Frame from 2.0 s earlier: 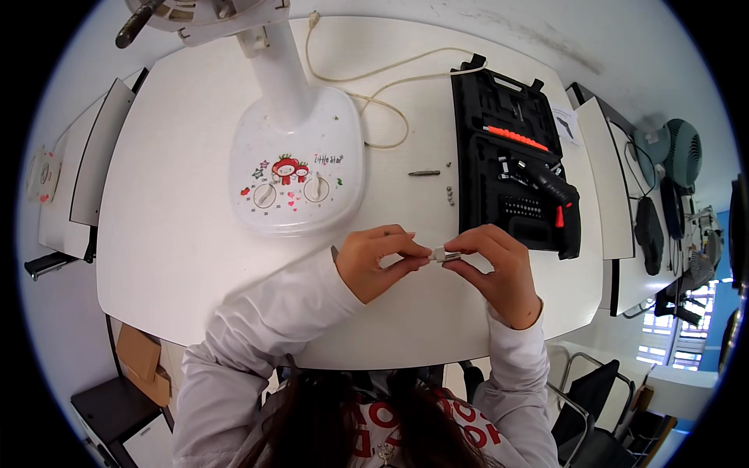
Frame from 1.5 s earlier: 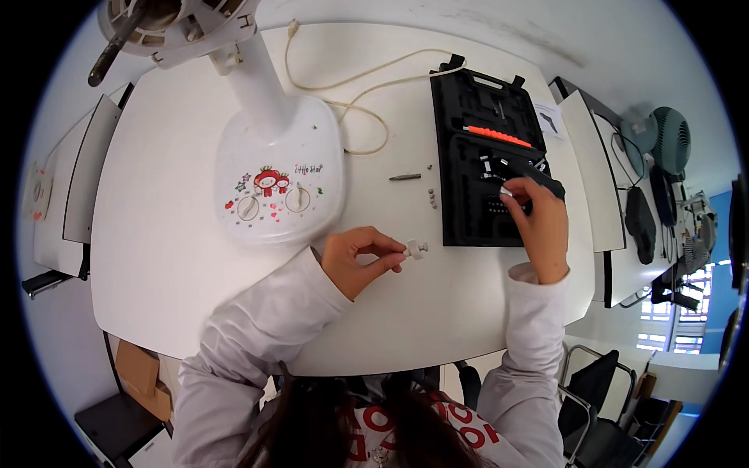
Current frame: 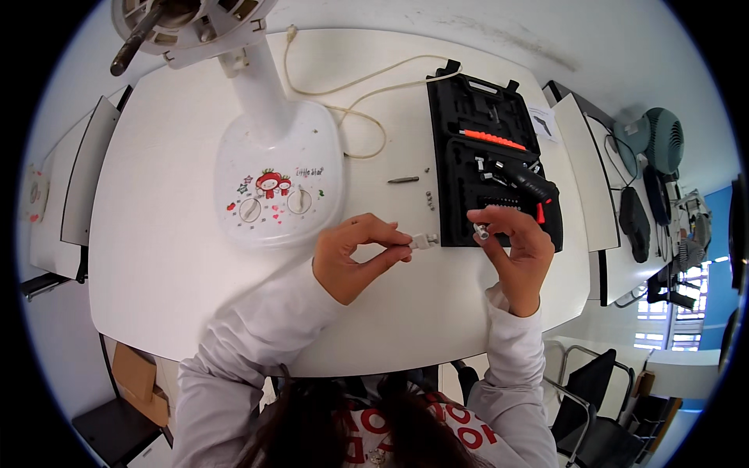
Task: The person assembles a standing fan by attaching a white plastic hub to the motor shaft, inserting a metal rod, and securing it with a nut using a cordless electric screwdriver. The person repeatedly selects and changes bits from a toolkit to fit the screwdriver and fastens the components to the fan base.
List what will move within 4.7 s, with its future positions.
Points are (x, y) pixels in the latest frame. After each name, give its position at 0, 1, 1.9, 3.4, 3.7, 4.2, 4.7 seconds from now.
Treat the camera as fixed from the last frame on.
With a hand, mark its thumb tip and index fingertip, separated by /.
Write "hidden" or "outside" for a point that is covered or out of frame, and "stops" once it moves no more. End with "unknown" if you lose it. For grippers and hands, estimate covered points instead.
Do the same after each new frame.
white plastic wing knob with metal bolt: (421, 242) (437, 254) (436, 251) (437, 252) (435, 251) (432, 255) (429, 253)
chrome socket: (481, 233) (467, 254) (500, 187) hidden hidden hidden hidden
chrome socket: hidden hidden hidden (470, 249) (465, 250) (460, 253) (454, 251)
left hand: (399, 254)/(401, 245) (408, 266)/(419, 255) (409, 266)/(415, 251) (405, 269)/(402, 253) (404, 267)/(401, 253) (400, 262)/(401, 256) (398, 265)/(401, 259)
right hand: (478, 235)/(484, 206) (463, 265)/(474, 242) (502, 193)/(508, 184) (457, 259)/(466, 228) (453, 259)/(475, 232) (451, 264)/(463, 238) (448, 264)/(456, 241)

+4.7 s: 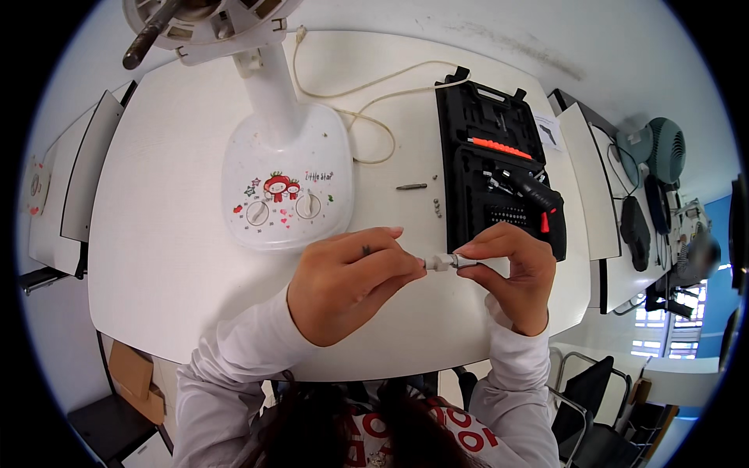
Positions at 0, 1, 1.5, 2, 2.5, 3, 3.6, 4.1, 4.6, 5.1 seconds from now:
white plastic wing knob with metal bolt: (441, 262) (433, 266) (433, 235) (454, 255) (453, 253) (441, 270) (443, 275) (433, 288) (397, 284) (396, 289)
chrome socket: (465, 260) (453, 266) (469, 254) (485, 248) (479, 253) (463, 282) (473, 284) (456, 285) (491, 183) hidden
left hand: (409, 273)/(414, 268) (411, 271)/(406, 265) (397, 236)/(412, 236) (410, 263)/(407, 250) (412, 260)/(408, 250) (417, 266)/(425, 259) (413, 269)/(427, 264) (410, 294)/(412, 287) (377, 286)/(378, 282) (377, 289)/(378, 285)
right hand: (458, 272)/(468, 250) (447, 276)/(459, 258) (461, 269)/(466, 238) (472, 261)/(484, 234) (466, 263)/(487, 241) (454, 284)/(477, 258) (456, 293)/(476, 264) (451, 294)/(458, 268) (488, 183)/(496, 179) (506, 181)/(508, 169)

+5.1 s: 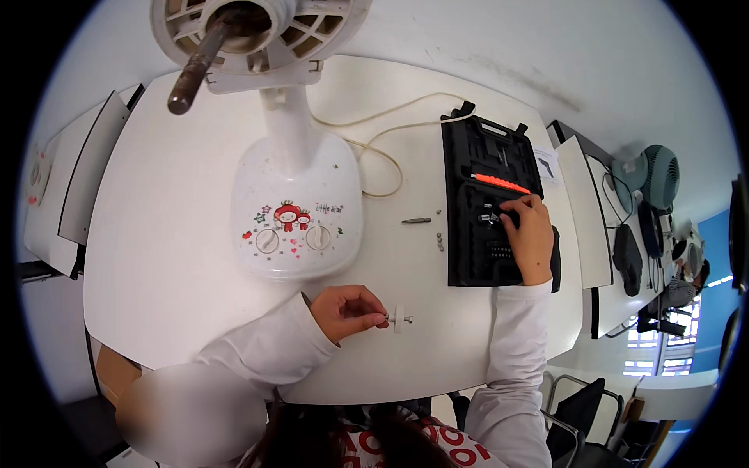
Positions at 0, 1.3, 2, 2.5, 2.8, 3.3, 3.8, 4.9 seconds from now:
white plastic wing knob with metal bolt: (398, 319) (369, 309) (447, 270) (450, 269) (450, 269) (451, 269) hidden (453, 273)
chrome socket: hidden (516, 203) (479, 275) (466, 272) stops
left hand: (380, 319)/(381, 315) (354, 309)/(353, 303) (421, 271)/(424, 264) stops
right hand: (504, 216)/(507, 205) (513, 219)/(523, 202) (473, 278)/(481, 261) (464, 276)/(470, 257) (451, 278)/(459, 259) (458, 277)/(467, 258) (457, 278)/(465, 257) (457, 282)/(459, 261)

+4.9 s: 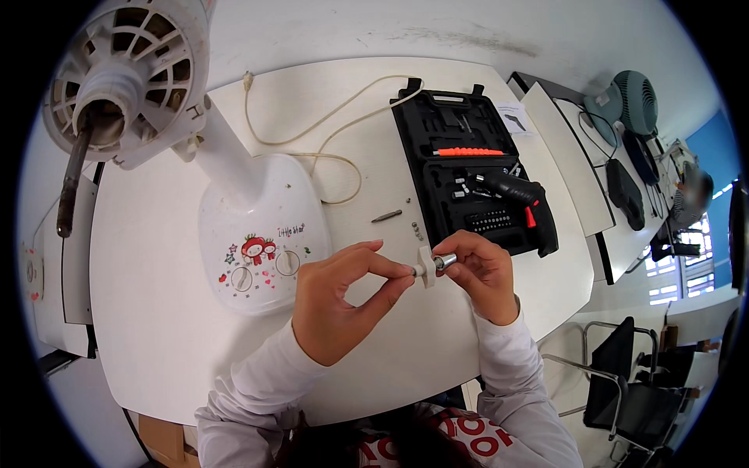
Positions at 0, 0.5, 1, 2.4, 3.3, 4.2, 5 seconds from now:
white plastic wing knob with metal bolt: (426, 267) (424, 269) (418, 259) (410, 250) (332, 189) (334, 194) (347, 203)
chrome socket: (445, 261) (438, 263) (436, 256) (436, 264) (366, 211) (375, 213) (378, 221)
black and red cordless screwdriver: (520, 190) (520, 190) (520, 190) (520, 190) (517, 191) (489, 240) (488, 245)
left hand: (399, 281)/(399, 275) (398, 280)/(398, 275) (394, 269)/(392, 258) (417, 253)/(414, 252) (342, 214)/(361, 208) (347, 216)/(365, 209) (367, 229)/(360, 220)
right hand: (440, 272)/(434, 250) (440, 264)/(428, 256) (434, 264)/(430, 246) (437, 275)/(447, 259) (524, 217)/(545, 216) (494, 298)/(521, 251) (491, 301)/(517, 254)

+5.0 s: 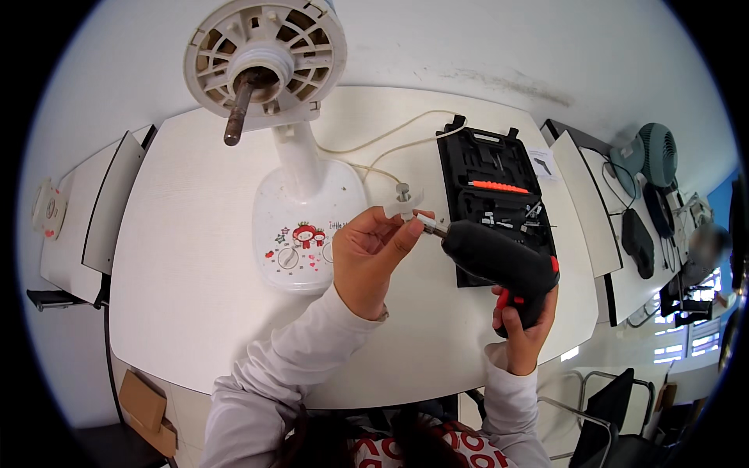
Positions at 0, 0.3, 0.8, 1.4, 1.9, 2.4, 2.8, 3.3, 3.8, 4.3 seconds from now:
white plastic wing knob with metal bolt: (404, 204) (406, 202) (427, 269) (422, 266) (416, 272) stops
black and red cordless screwdriver: (506, 260) (566, 250) (595, 274) (572, 262) (546, 237) (546, 240) (548, 243) (542, 237) stops
left hand: (415, 226)/(411, 219) (413, 223)/(419, 225) (416, 277)/(409, 273) (406, 275)/(404, 270) (394, 283)/(394, 274) (391, 284)/(391, 277) (390, 284)/(391, 277) (390, 282)/(390, 274) (390, 286)/(392, 278) (391, 287)/(389, 283)
right hand: (503, 305)/(529, 272) (564, 291)/(578, 270) (593, 305)/(597, 297) (574, 288)/(579, 282) (559, 256)/(565, 250) (559, 261)/(565, 255) (561, 265)/(567, 255) (550, 221)/(547, 214) (538, 221)/(539, 216) (539, 220)/(540, 216)

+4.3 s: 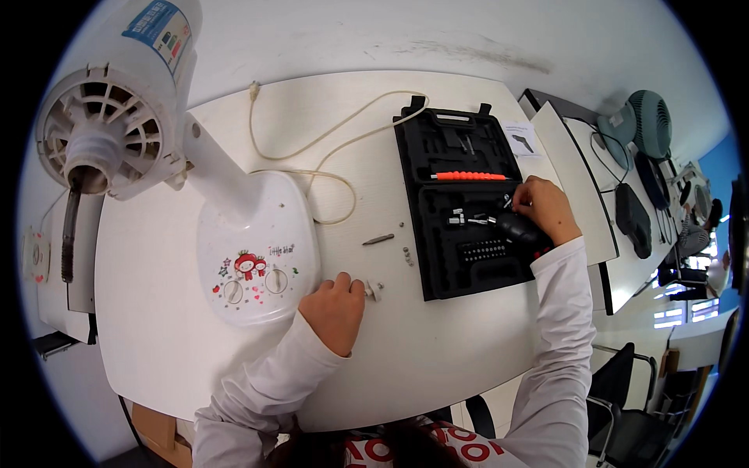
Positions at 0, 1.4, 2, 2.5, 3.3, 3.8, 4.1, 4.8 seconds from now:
black and red cordless screwdriver: (524, 230) (524, 230) (524, 230) (524, 230) (523, 223) (505, 314) (425, 336) (416, 337)
left hand: (352, 303)/(348, 300) (354, 305)/(352, 298) (352, 306)/(351, 297) (352, 307)/(351, 298) (330, 309)/(340, 297) (375, 330)/(385, 309) (401, 376)/(408, 348) (402, 374)/(411, 353)
right hand: (521, 208)/(522, 203) (521, 205)/(523, 201) (524, 202)/(522, 199) (524, 203)/(522, 199) (514, 238)/(514, 207) (495, 354)/(496, 276) (424, 386)/(406, 315) (419, 382)/(398, 318)

